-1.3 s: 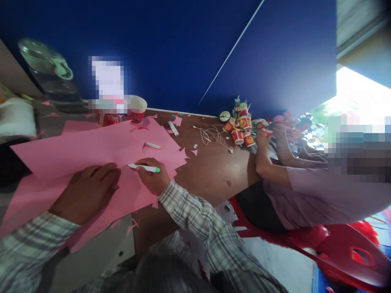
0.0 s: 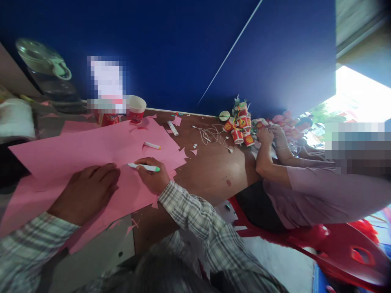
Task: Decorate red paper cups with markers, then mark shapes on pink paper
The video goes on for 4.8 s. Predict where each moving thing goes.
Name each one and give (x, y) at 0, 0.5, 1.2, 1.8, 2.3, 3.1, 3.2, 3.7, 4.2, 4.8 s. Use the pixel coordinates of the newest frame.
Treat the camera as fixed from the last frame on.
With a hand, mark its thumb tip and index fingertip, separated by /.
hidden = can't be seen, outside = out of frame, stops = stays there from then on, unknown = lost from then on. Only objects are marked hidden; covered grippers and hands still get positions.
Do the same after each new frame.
white marker with green end: (144, 167) (144, 166) (145, 167) (147, 166) (145, 168) (145, 166) (145, 167) (142, 167) (144, 166) (154, 163)
right hand: (140, 167)/(135, 163) (140, 166)/(135, 163) (141, 166)/(136, 163) (142, 165)/(138, 163) (140, 168)/(135, 164) (141, 165)/(136, 162) (140, 166)/(136, 163) (137, 167)/(134, 163) (140, 165)/(136, 161) (149, 161)/(147, 156)

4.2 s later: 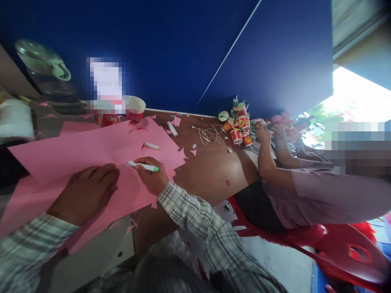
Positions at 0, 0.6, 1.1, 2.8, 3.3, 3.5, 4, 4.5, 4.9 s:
white marker with green end: (144, 166) (153, 163) (151, 166) (151, 164) (149, 165) (148, 167) (144, 168) stops
large pink paper sheet: (99, 160) (99, 160) (99, 160) (98, 161) (91, 164) (91, 171) (94, 194) (96, 199) (99, 200)
left hand: (114, 189)/(119, 174) (113, 189)/(119, 173) (112, 188)/(120, 172) (113, 191)/(119, 175) (122, 195)/(118, 178) (117, 191)/(119, 176) (111, 188)/(117, 176) (116, 189)/(118, 176) (117, 191)/(118, 178)
right hand: (139, 165)/(135, 162) (148, 162)/(146, 156) (145, 166)/(142, 161) (144, 162)/(142, 160) (143, 163)/(141, 161) (141, 165)/(138, 161) (137, 169)/(135, 162) stops

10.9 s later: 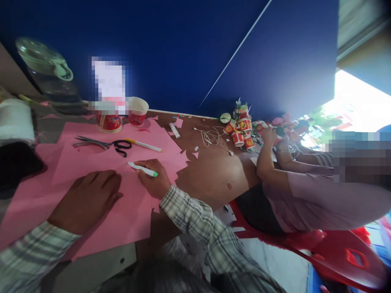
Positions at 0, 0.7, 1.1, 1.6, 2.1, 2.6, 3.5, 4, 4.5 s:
left hand: (120, 196)/(120, 182) (120, 196)/(120, 183) (120, 195)/(120, 183) (120, 195)/(120, 182) (119, 196)/(119, 183) (120, 195)/(119, 183) (119, 196)/(120, 183) (120, 195)/(119, 183) (112, 193)/(117, 184)

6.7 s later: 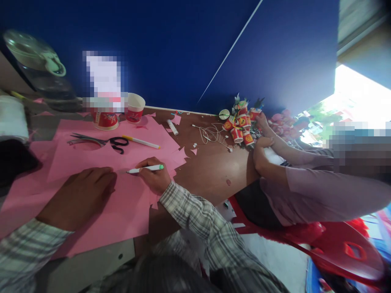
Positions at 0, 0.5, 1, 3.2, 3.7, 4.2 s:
white marker with green end: (145, 168) (147, 165) (144, 166) (155, 158) stops
large pink paper sheet: (97, 203) (97, 203) (97, 203) hidden hidden (104, 212)
right hand: (141, 168)/(136, 169) (143, 165)/(137, 163) (140, 166)/(135, 162) (150, 157)/(148, 152) (148, 157)/(145, 152) (147, 159)/(144, 151)

